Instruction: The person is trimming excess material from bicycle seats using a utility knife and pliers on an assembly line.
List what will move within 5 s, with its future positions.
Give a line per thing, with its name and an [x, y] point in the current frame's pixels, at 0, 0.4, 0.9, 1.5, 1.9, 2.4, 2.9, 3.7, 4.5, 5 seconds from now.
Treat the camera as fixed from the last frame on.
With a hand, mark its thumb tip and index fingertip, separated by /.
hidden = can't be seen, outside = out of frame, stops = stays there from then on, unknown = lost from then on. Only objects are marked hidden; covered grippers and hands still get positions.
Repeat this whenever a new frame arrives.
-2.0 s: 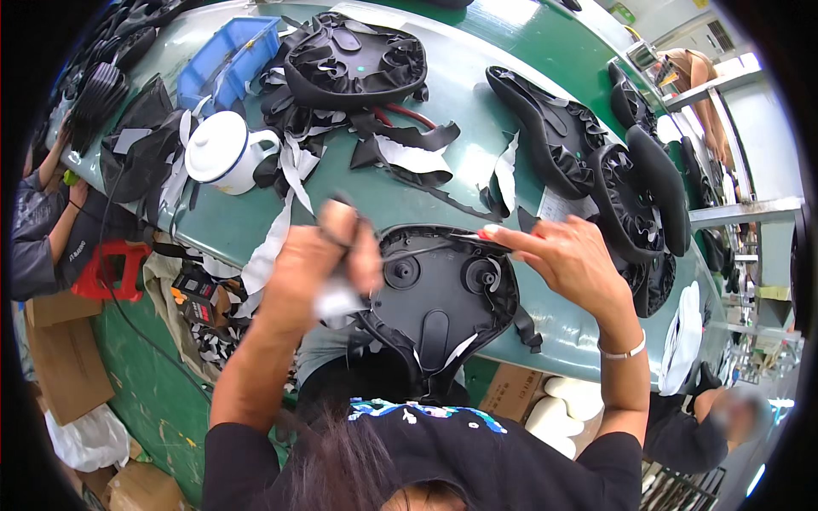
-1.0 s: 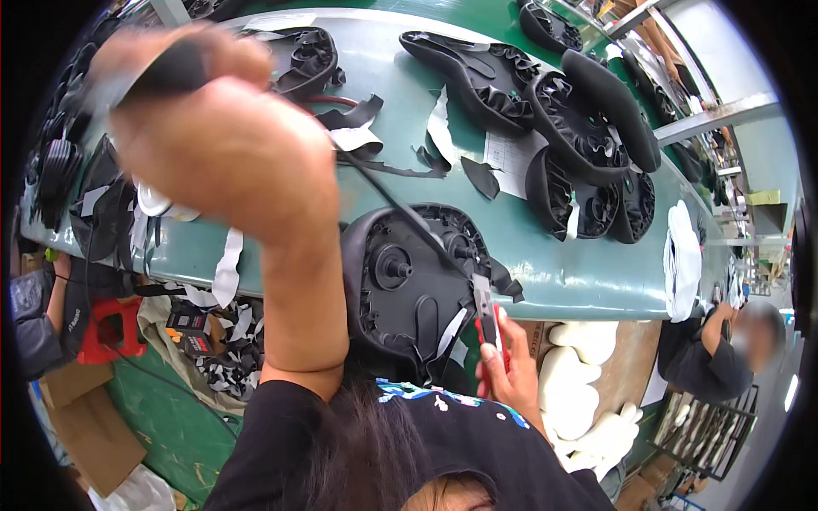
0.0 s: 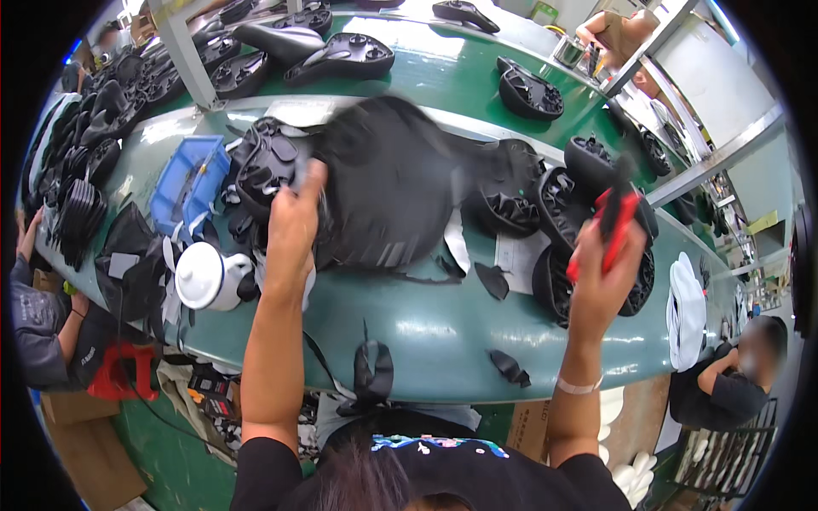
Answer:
red utility knife: [611, 220] [555, 105] [479, 117] [477, 312] [463, 332] [446, 302] [479, 286] [458, 305] [463, 338] [461, 297]
black bicycle seat: [390, 185] [377, 18] [377, 18] hidden hidden hidden hidden hidden hidden hidden
black bicycle seat: [529, 91] [533, 85] [442, 78] [372, 308] [375, 312] [373, 348] [384, 347] [378, 335] [381, 332] [406, 340]
black and grey trim strip: hidden hidden hidden hidden hidden hidden hidden [421, 274] [409, 266] [328, 313]
left hand: [330, 171]/[342, 192] [441, 232]/[419, 242] [390, 215]/[385, 215] [374, 253]/[376, 248] [373, 266]/[370, 263] [347, 325]/[337, 301] [422, 301]/[405, 304] [415, 280]/[406, 268] [417, 264]/[393, 267] [299, 279]/[351, 301]
right hand: [583, 228]/[596, 216] [546, 98]/[554, 101] [473, 102]/[468, 106] [491, 327]/[467, 301] [486, 361]/[467, 326] [436, 330]/[458, 278] [468, 317]/[480, 267] [475, 330]/[467, 296] [470, 360]/[472, 324] [488, 311]/[462, 291]

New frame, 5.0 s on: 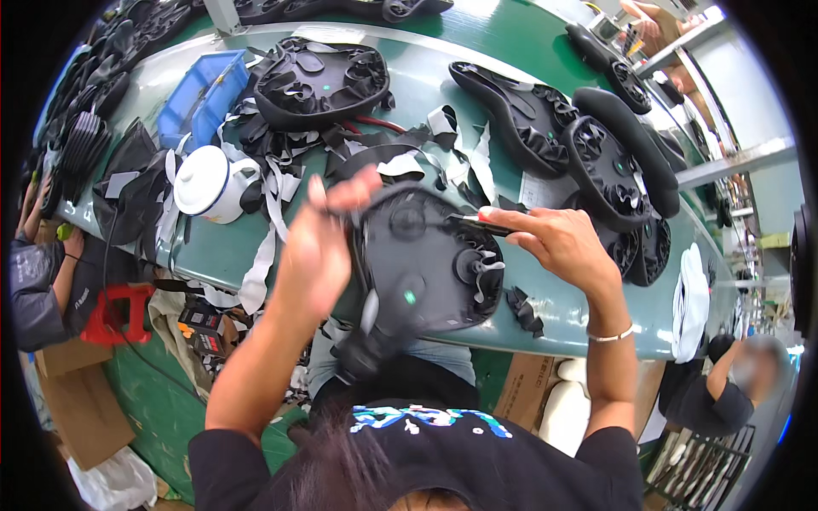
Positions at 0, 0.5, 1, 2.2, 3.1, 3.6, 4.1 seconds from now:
red utility knife: [486, 224] [508, 284] [497, 294] [540, 31] [445, 161] [526, 243] [494, 300]
black bicycle seat: [419, 268] [417, 300] [409, 305] [325, 3] stops
black bicycle seat: hidden hidden [536, 34] [540, 3] [462, 66] [417, 233] [409, 244]
black and grey trim strip: [343, 217] [366, 219] [381, 109] hidden hidden hidden hidden
left hand: [316, 177]/[371, 206] [338, 187]/[323, 198] [381, 64]/[388, 91] [465, 163]/[454, 164] [405, 102]/[427, 111] [420, 166]/[416, 166] [392, 184]/[389, 183]
right hand: [513, 243]/[489, 217] [527, 307]/[516, 264] [513, 325]/[507, 281] [531, 15]/[537, 18] [499, 147]/[478, 113] [538, 265]/[537, 228] [496, 336]/[503, 294]

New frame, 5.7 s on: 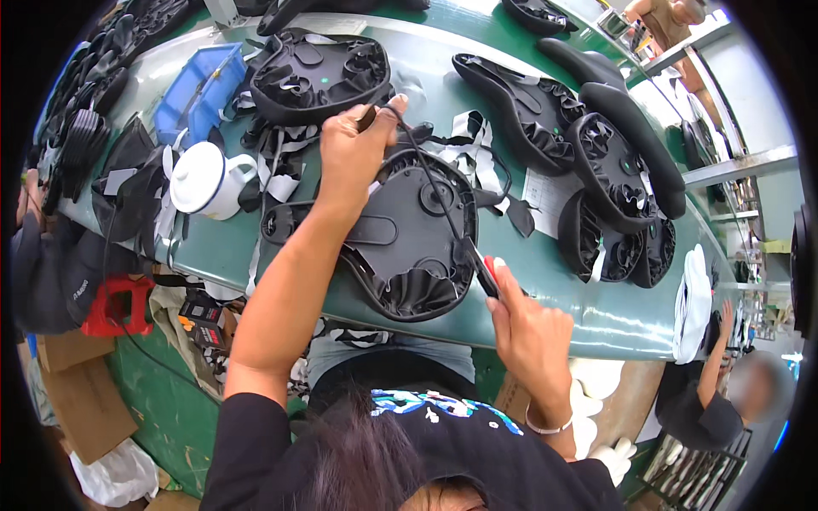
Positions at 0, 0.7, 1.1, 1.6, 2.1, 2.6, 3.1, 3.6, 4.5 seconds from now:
red utility knife: [484, 272] [544, 274] [517, 224] [493, 341] [534, 235] [592, 152] outside outside [491, 297]
black bicycle seat: [396, 235] [465, 285] [425, 230] [414, 256] [408, 259] [488, 154] outside stops
black bicycle seat: hidden hidden hidden hidden outside outside outside [409, 29] [402, 22]
black bicycle seat: [585, 65] [585, 65] [585, 65] [585, 65] [585, 65] [585, 65] [585, 65] [585, 65] [469, 169]
black and grey trim strip: [390, 118] [344, 174] hidden hidden hidden hidden hidden hidden hidden
left hand: [402, 111]/[397, 137] [300, 154]/[306, 126] [406, 243]/[376, 201] [442, 320]/[386, 273] [450, 216]/[447, 185] [304, 117]/[312, 133] [464, 178]/[456, 175] [466, 170]/[456, 169] [424, 133]/[426, 127]
right hand: [493, 303]/[499, 262] [560, 308]/[554, 266] [523, 265]/[524, 221] [499, 345]/[509, 308] [518, 253]/[542, 213] [550, 170]/[581, 136] outside [506, 1]/outside [493, 274]/[509, 265]

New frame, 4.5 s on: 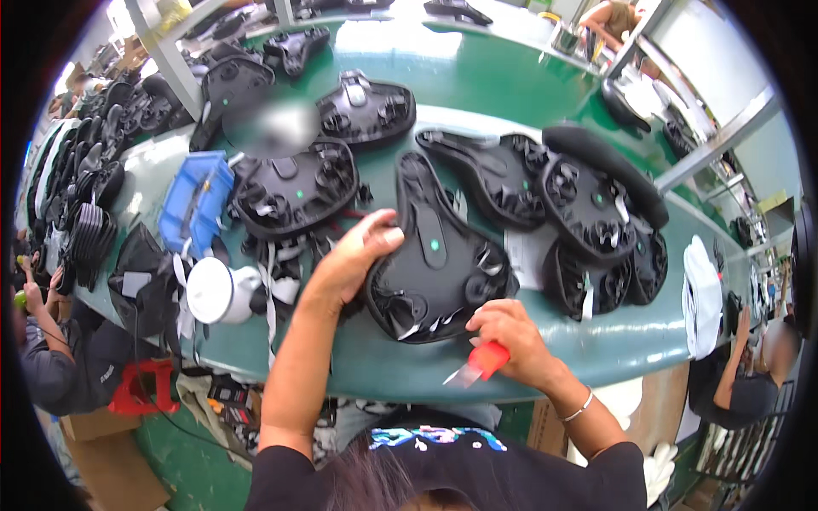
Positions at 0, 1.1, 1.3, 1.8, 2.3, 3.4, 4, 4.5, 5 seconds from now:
red utility knife: [481, 363] [493, 379] [472, 317] [497, 313] [482, 354] [501, 305] [490, 365] [489, 349] [496, 360]
black bicycle seat: [435, 262] [391, 347] [387, 358] [396, 367] [401, 366] [408, 358] [409, 354] [412, 376] [417, 368]
black and grey trim strip: hidden hidden hidden [426, 311] [325, 248] hidden hidden hidden hidden
black and grey trim strip: hidden hidden hidden hidden hidden hidden [424, 308] [355, 323] [376, 263]
left hand: [393, 229]/[398, 215] [362, 307]/[363, 289] [349, 328]/[343, 304] [444, 316]/[432, 309] [326, 251]/[343, 278] [417, 313]/[402, 294] [413, 284]/[403, 282] [299, 270]/[317, 297] [361, 244]/[359, 264]
right hand: [480, 342]/[491, 333] [495, 394]/[502, 356] [473, 337]/[485, 293] [484, 339]/[496, 291] [500, 379]/[491, 343] [478, 322]/[489, 290] [503, 385]/[497, 349] [506, 365]/[486, 332] [509, 386]/[503, 349]

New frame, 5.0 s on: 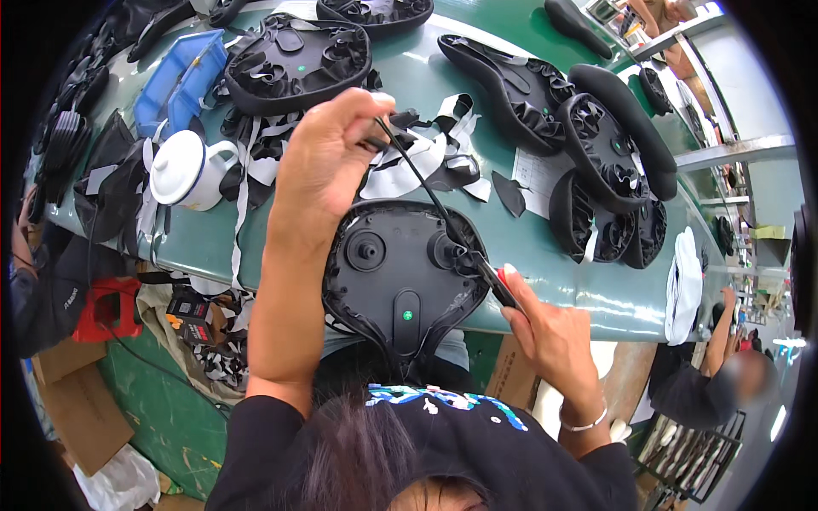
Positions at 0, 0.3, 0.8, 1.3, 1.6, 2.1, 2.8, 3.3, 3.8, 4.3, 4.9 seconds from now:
red utility knife: [497, 282] [496, 321] [650, 101] [526, 5] [543, 22] outside [506, 233] [473, 265] [475, 199] [514, 230] [490, 286]
black bicycle seat: [405, 278] [404, 273] outside outside stops
black bicycle seat: [575, 26] [575, 26] [575, 26] [575, 26] outside outside [394, 225] [376, 223] [374, 268] [396, 280] [402, 271]
black and grey trim strip: [386, 133] [146, 146] hidden hidden hidden hidden hidden hidden hidden hidden hidden
bunch of black and white scraps: [422, 156] [422, 156] [422, 156] [438, 145] [442, 145] [372, 216] hidden hidden hidden hidden hidden
left hand: [373, 107]/[365, 131] [286, 117]/[296, 116] [443, 132]/[432, 146] [453, 166]/[439, 162] [456, 164]/[440, 161] [429, 259]/[431, 235] [379, 158]/[375, 161] [369, 156]/[363, 155] [329, 222]/[302, 206] [451, 251]/[437, 248] [380, 172]/[371, 198]
right hand: [507, 315]/[507, 270] [491, 340]/[501, 306] [629, 94]/[636, 89] outside [548, 6]/[555, 11] outside [498, 249]/[514, 212] [482, 302]/[479, 257] [462, 228]/[476, 181] [506, 256]/[513, 210] [502, 319]/[505, 275]

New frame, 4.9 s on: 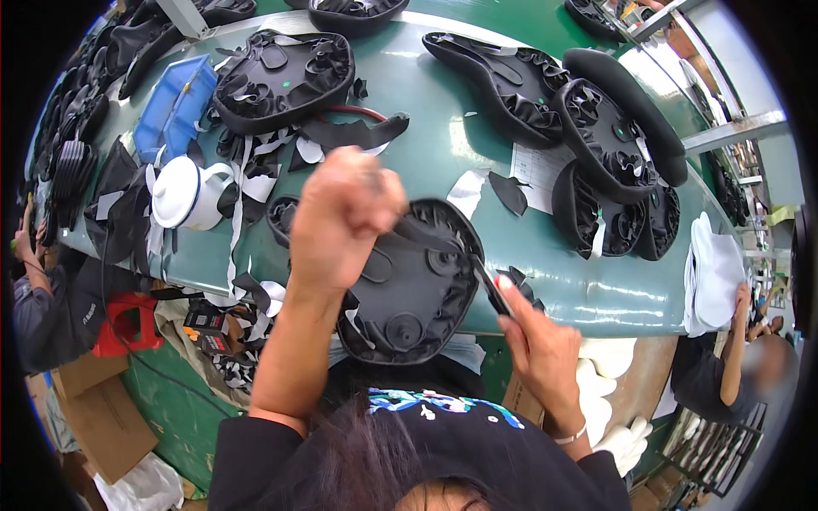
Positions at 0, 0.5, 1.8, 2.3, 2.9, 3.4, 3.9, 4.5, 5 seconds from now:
red utility knife: [493, 290] [494, 212] [500, 363] [508, 196] [566, 290] outside outside [541, 24] [530, 240]
black bicycle seat: [399, 278] [402, 234] [466, 284] [401, 246] [407, 247] outside outside outside hidden
black bicycle seat: hidden hidden hidden outside outside outside outside outside [412, 208]
black and grey trim strip: [383, 192] [365, 132] [285, 98] hidden hidden hidden hidden hidden hidden
left hand: [363, 183]/[357, 209] [354, 117]/[385, 133] [221, 67]/[253, 86] [454, 265]/[444, 239] [326, 157]/[321, 130] [429, 107]/[422, 116] [446, 147]/[434, 150] [378, 89]/[415, 99] [393, 150]/[397, 149]
right hand: [508, 324]/[508, 278] [509, 248]/[497, 208] [510, 378]/[523, 339] [501, 219]/[518, 179] [523, 300]/[535, 272] outside outside [518, 16]/[519, 21] [529, 256]/[533, 214]

